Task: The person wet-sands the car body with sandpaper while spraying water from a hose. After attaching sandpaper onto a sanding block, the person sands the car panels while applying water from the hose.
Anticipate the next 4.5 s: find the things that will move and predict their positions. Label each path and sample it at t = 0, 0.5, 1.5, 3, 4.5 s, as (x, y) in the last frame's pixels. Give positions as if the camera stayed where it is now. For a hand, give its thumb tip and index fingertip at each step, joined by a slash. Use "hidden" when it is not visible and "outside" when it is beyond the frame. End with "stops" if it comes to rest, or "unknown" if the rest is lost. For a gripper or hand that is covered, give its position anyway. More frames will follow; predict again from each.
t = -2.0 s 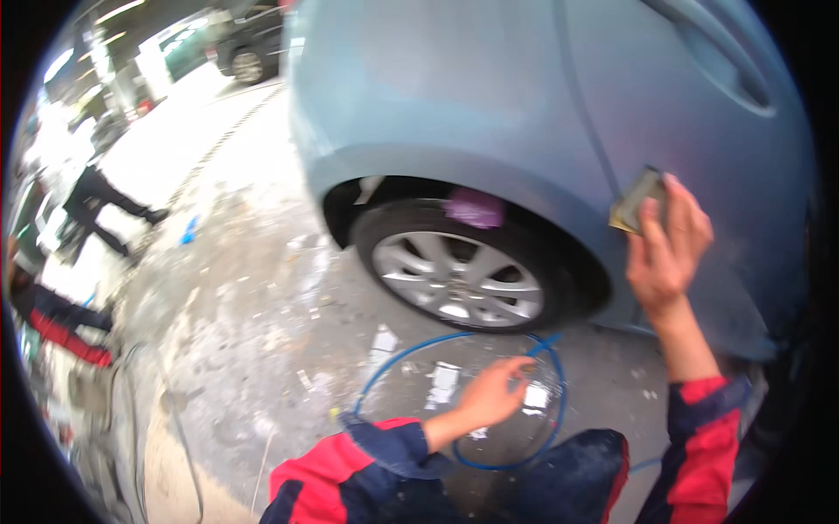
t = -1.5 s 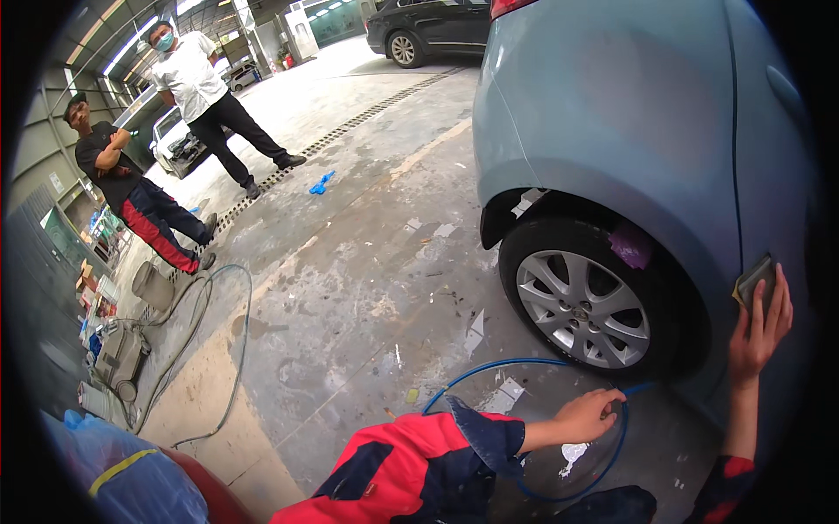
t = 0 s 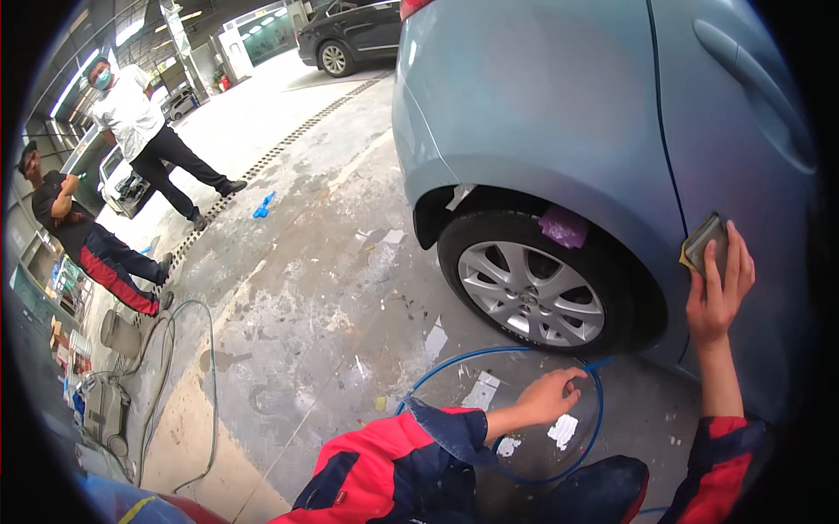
sanding block with yellow sandpaper: (705, 246) (703, 245) (701, 247) (685, 215) (681, 126)
right hand: (708, 264)/(714, 240) (706, 263)/(713, 237) (698, 275)/(706, 247) (677, 230)/(687, 199) (686, 176)/(686, 145)

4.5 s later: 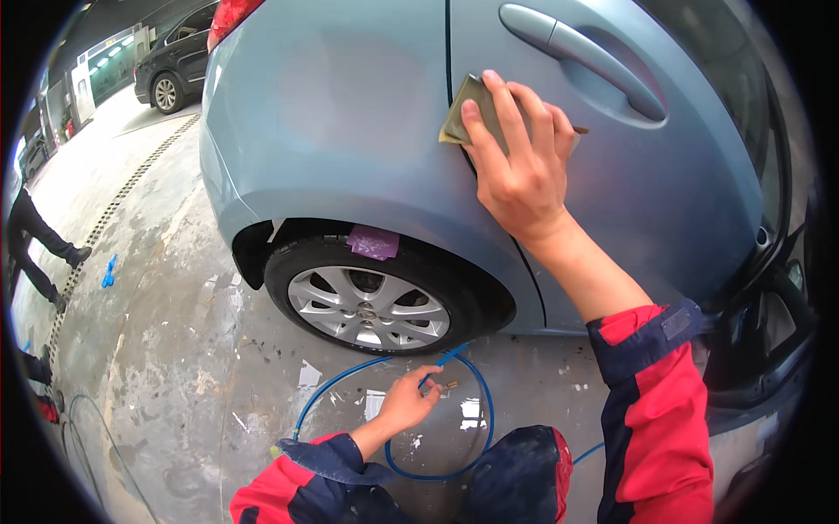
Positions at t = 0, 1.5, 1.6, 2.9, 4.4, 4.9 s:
sanding block with yellow sandpaper: (482, 117) (524, 226) (531, 234) (496, 164) (530, 243) (506, 215)
blue water hose: (433, 371) (397, 324) (385, 321) (408, 359) (415, 366) (424, 367)
left hand: (442, 388)/(441, 370) (395, 358)/(403, 341) (381, 351)/(388, 332) (414, 383)/(415, 364) (425, 380)/(428, 364) (431, 378)/(434, 364)
right hand: (494, 164)/(489, 134) (533, 251)/(526, 228) (535, 252)/(528, 230) (510, 201)/(498, 171) (532, 251)/(519, 231) (516, 238)/(510, 215)

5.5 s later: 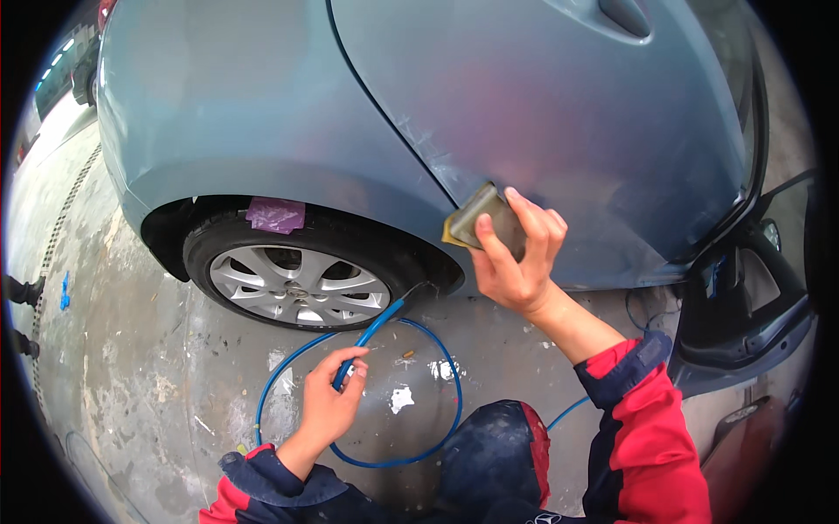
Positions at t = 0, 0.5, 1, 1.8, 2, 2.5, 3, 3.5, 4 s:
sanding block with yellow sandpaper: (484, 220) (419, 150) (487, 216) (402, 113) (441, 160) (383, 24) (465, 188) (427, 99) (449, 148)
right hand: (474, 230)/(469, 204) (432, 211)/(433, 170) (468, 220)/(473, 193) (407, 171)/(404, 122) (427, 177)/(421, 128) (408, 98)/(380, 42) (455, 198)/(438, 166) (441, 164)/(425, 119) (440, 164)/(425, 119)

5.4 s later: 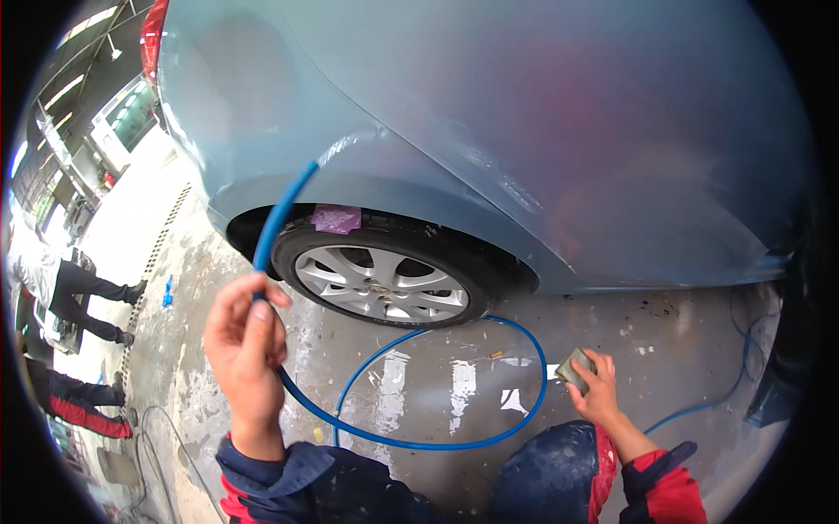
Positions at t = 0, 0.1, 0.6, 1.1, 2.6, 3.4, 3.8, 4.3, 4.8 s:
sanding block with yellow sandpaper: (575, 369) (573, 385) (563, 397) (612, 299) (491, 153) (518, 228) (504, 208) (398, 106) (453, 182)
blue water hose: (261, 266) (226, 223) (360, 261) (446, 366) (430, 356) (424, 350) (415, 349) (415, 344) (421, 350)
left hand: (262, 303)/(262, 275) (222, 253)/(224, 218) (354, 292)/(364, 261) (449, 383)/(456, 365) (437, 371)/(442, 357) (434, 363)/(435, 348) (425, 363)/(428, 346) (423, 358)/(425, 339) (428, 365)/(431, 350)
right hand: (569, 389)/(574, 362) (565, 403)/(571, 379) (555, 412)/(564, 390) (611, 319)/(620, 288) (501, 193)/(488, 167) (499, 225)/(493, 198) (490, 218)/(484, 181) (412, 148)/(395, 109) (450, 200)/(447, 167)

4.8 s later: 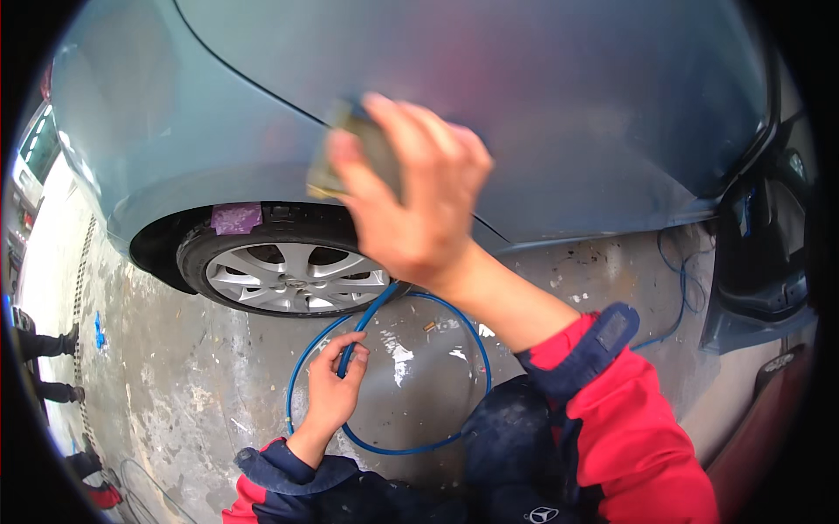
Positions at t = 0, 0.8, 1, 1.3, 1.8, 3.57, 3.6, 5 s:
sanding block with yellow sandpaper: (357, 157) (448, 181) (422, 134) (438, 134) (407, 141) (266, 62) (314, 86) (502, 365)
blue water hose: (353, 341) (336, 345) (340, 342) (341, 344) (334, 344) (337, 338) (337, 341) (225, 265)
left hand: (363, 355)/(363, 338) (352, 359)/(349, 337) (353, 359)/(353, 338) (352, 359)/(351, 339) (347, 358)/(344, 337) (348, 353)/(346, 333) (348, 353)/(346, 334) (221, 284)/(201, 232)
right hand: (354, 179)/(348, 141) (425, 188)/(419, 153) (416, 172)/(415, 130) (425, 165)/(427, 120) (396, 177)/(391, 131) (309, 124)/(290, 68) (309, 133)/(293, 77) (494, 377)/(499, 356)

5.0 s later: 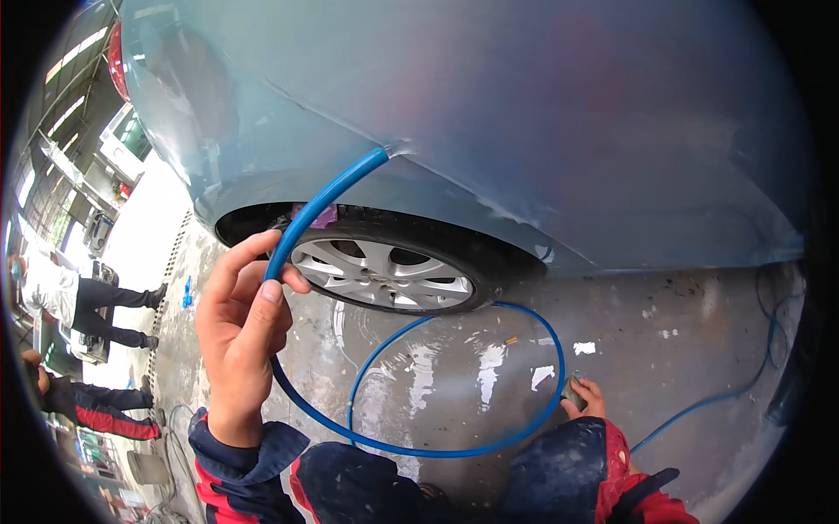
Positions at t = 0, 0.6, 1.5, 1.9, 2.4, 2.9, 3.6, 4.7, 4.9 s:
sanding block with yellow sandpaper: (574, 394) (636, 296) (524, 184) (512, 166) (526, 193) (450, 104) (502, 158) (394, 95) (461, 162)
blue water hose: (279, 258) (413, 339) (419, 357) (415, 355) (415, 349) (411, 353) (414, 353) (407, 341) (403, 340)
left hand: (270, 275)/(263, 226) (415, 350)/(422, 326) (415, 370)/(424, 346) (410, 367)/(420, 346) (414, 362)/(422, 339) (411, 365)/(418, 342) (415, 363)/(422, 339) (404, 363)/(411, 333) (400, 355)/(404, 326)
right hand: (562, 406)/(573, 384) (623, 313)/(641, 285) (513, 201)/(485, 167) (503, 190)/(483, 143) (501, 196)/(497, 152) (448, 149)/(436, 93) (486, 178)/(486, 127) (379, 136)/(365, 79) (440, 194)/(428, 141)

